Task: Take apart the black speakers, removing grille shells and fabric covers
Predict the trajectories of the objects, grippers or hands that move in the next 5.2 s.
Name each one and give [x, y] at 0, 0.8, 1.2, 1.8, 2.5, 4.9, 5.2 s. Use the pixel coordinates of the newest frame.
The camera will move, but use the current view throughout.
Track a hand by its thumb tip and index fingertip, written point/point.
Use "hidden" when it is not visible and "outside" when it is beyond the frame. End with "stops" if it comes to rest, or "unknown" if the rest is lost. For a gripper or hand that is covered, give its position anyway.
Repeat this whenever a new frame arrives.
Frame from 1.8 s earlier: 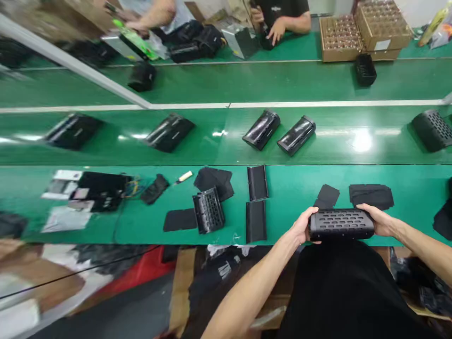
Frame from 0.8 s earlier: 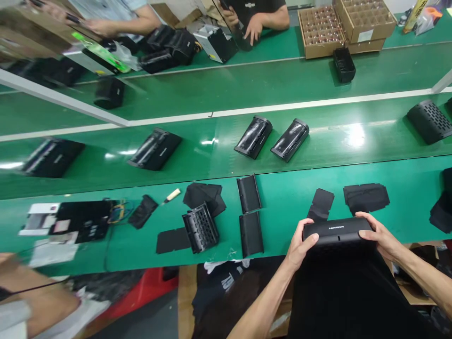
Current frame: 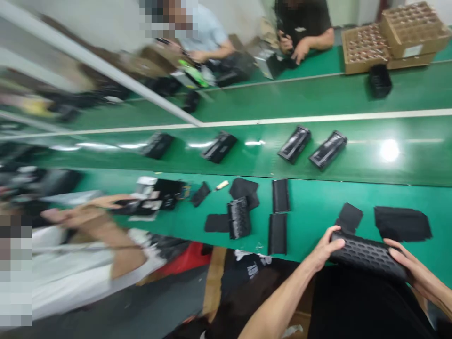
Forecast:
black speaker with perforated grille: [369, 256] [379, 146] [389, 150] stops
glossy black speaker: [328, 150] [328, 150] [328, 150] [328, 150] [328, 150] hidden [324, 251]
fabric-lined black grille shell: [280, 195] [273, 194] [293, 193] [321, 206] [325, 199] [323, 220] [325, 222]
left hand: [342, 243]/[338, 229] [266, 189]/[268, 193] [282, 188]/[286, 192] [306, 198]/[328, 197] [325, 204]/[324, 194] [301, 211]/[336, 207] [309, 214]/[342, 207]
right hand: [385, 248]/[380, 242] [384, 155]/[391, 162] [351, 185]/[349, 185] [328, 202]/[323, 196] [329, 203]/[328, 195] unknown

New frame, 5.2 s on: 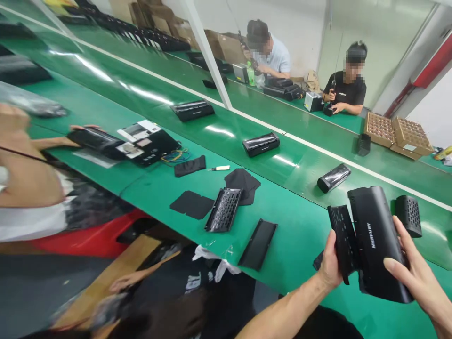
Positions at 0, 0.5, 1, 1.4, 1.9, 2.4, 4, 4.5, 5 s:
glossy black speaker: [379, 243] [360, 244] [365, 238] [372, 238] [373, 255] [368, 261] hidden [425, 214] [425, 214]
fabric-lined black grille shell: [258, 245] [258, 245] [258, 245] [258, 245] [258, 245] [258, 245] [258, 245] [301, 250] [358, 257]
left hand: [331, 228]/[359, 233] [335, 227]/[367, 222] [345, 221]/[363, 214] [375, 264]/[372, 229] [337, 236]/[338, 219] [342, 248]/[336, 228] [236, 229]/[238, 234] unknown
right hand: [387, 254]/[395, 222] [369, 254]/[378, 217] [374, 245]/[382, 213] [391, 242]/[396, 212] [396, 283]/[402, 243] [388, 276]/[385, 260] unknown

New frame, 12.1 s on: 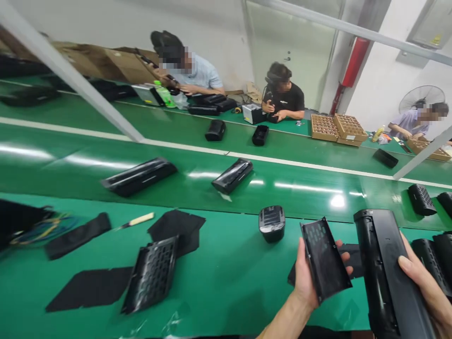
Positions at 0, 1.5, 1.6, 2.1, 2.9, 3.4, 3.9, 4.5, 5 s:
glossy black speaker: [390, 273] [365, 250] [362, 251] [355, 242] [345, 221] [351, 234] [347, 246] [349, 271] [342, 282]
fabric-lined black grille shell: [326, 258] [326, 251] [323, 249] [322, 253] hidden hidden hidden hidden hidden
left hand: [304, 238]/[341, 245] [308, 233]/[350, 227] [309, 232]/[350, 223] [308, 231]/[348, 218] [317, 216]/[348, 213] [339, 244]/[349, 215] [362, 275]/[354, 240] [331, 264]/[318, 238] [322, 252]/[317, 256]
right hand: [400, 255]/[387, 234] [357, 242]/[365, 206] [346, 236]/[356, 200] [333, 230]/[341, 195] [337, 246]/[348, 202] [359, 268]/[369, 226] [369, 252]/[374, 227] [371, 278]/[368, 259] [358, 272]/[356, 279]

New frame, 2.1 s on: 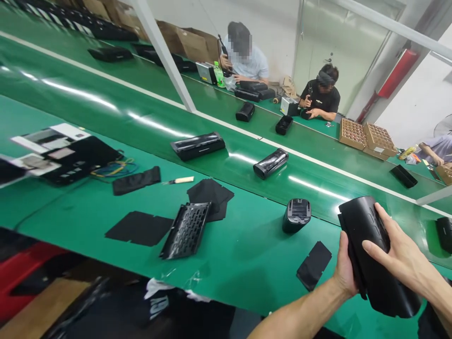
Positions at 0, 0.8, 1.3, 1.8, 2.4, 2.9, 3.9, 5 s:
glossy black speaker: [379, 256] [366, 232] [364, 245] [341, 253] [333, 289] [327, 306] [339, 299] hidden
left hand: [343, 232]/[381, 230] [346, 219]/[377, 225] [384, 253]/[384, 227] [387, 291]/[383, 253] [354, 270]/[339, 241] [336, 256]/[328, 258] [342, 240]/[337, 242] [241, 243]/[241, 250]
right hand: [368, 238]/[377, 205] [367, 254]/[383, 214] [386, 283]/[403, 244] [398, 270]/[401, 247] [390, 297]/[385, 277] [371, 288]/[365, 294] [377, 278]/[371, 268] unknown

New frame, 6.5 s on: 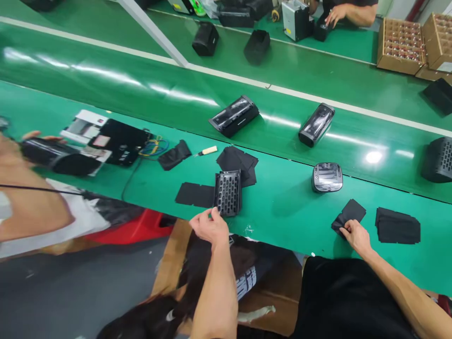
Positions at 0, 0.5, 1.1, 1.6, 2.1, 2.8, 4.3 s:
perforated black grille shell: [228, 193] [286, 222] [311, 223] [311, 223] [311, 223] [311, 223] [386, 258]
black mesh fabric cover: [349, 216] [350, 215] [354, 207] [420, 204] [381, 238] [326, 234] [382, 259]
left hand: [216, 209]/[216, 210] [264, 233]/[264, 234] [343, 221]/[349, 217] [348, 209]/[351, 202] [373, 230]/[365, 224] [313, 234]/[311, 229] [371, 241]/[358, 232]
right hand: [342, 228]/[346, 232] [350, 215]/[350, 218] [353, 207]/[353, 207] [431, 203]/[427, 205] [396, 227]/[385, 230] [334, 217]/[340, 223] [415, 253]/[403, 252]

